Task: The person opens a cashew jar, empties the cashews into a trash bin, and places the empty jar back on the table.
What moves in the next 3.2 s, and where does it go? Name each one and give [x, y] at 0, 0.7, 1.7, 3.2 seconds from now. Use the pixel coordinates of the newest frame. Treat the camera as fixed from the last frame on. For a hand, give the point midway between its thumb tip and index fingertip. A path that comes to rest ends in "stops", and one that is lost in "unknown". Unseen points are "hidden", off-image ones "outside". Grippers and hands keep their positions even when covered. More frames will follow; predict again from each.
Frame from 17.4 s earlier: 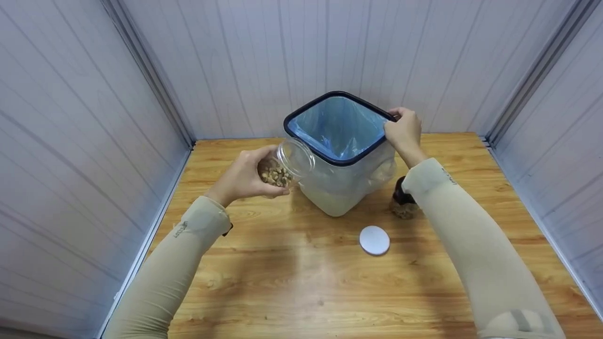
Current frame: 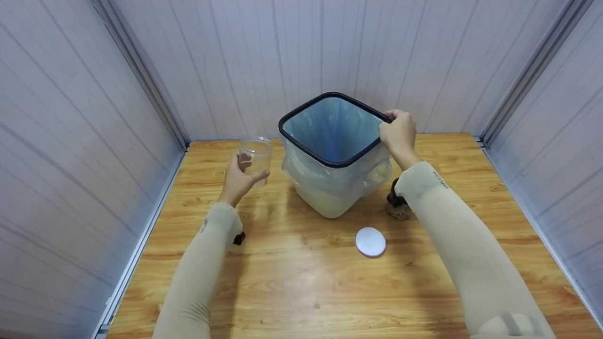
clear plastic jar: [255, 160] [260, 172] [267, 185] [268, 191]
left hand: [257, 161] [261, 175] [267, 189] [268, 196]

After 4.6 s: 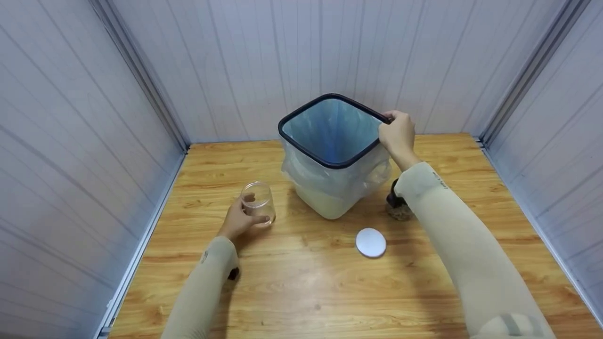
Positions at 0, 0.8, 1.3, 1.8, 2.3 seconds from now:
right hand: [382, 120] [380, 118] [382, 108] [397, 114] [404, 124]

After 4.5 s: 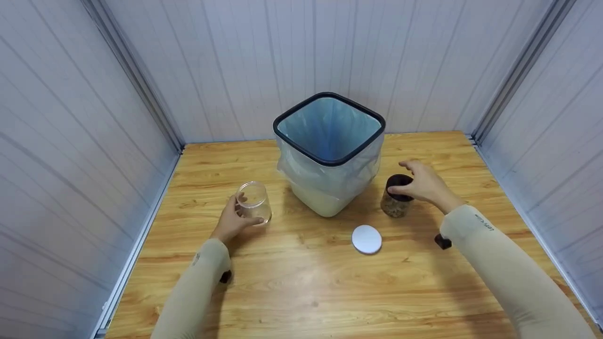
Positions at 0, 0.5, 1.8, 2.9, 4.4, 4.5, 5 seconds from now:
jar of nuts with black lid: [397, 197] [397, 197] [395, 195] [394, 193] [384, 194] [383, 195] [377, 200]
left hand: [252, 205] [251, 205] [243, 199] [245, 189] [258, 174] [260, 175] [276, 181]
right hand: [392, 174] [390, 180] [390, 183] [390, 181] [381, 183] [380, 183] [372, 188]

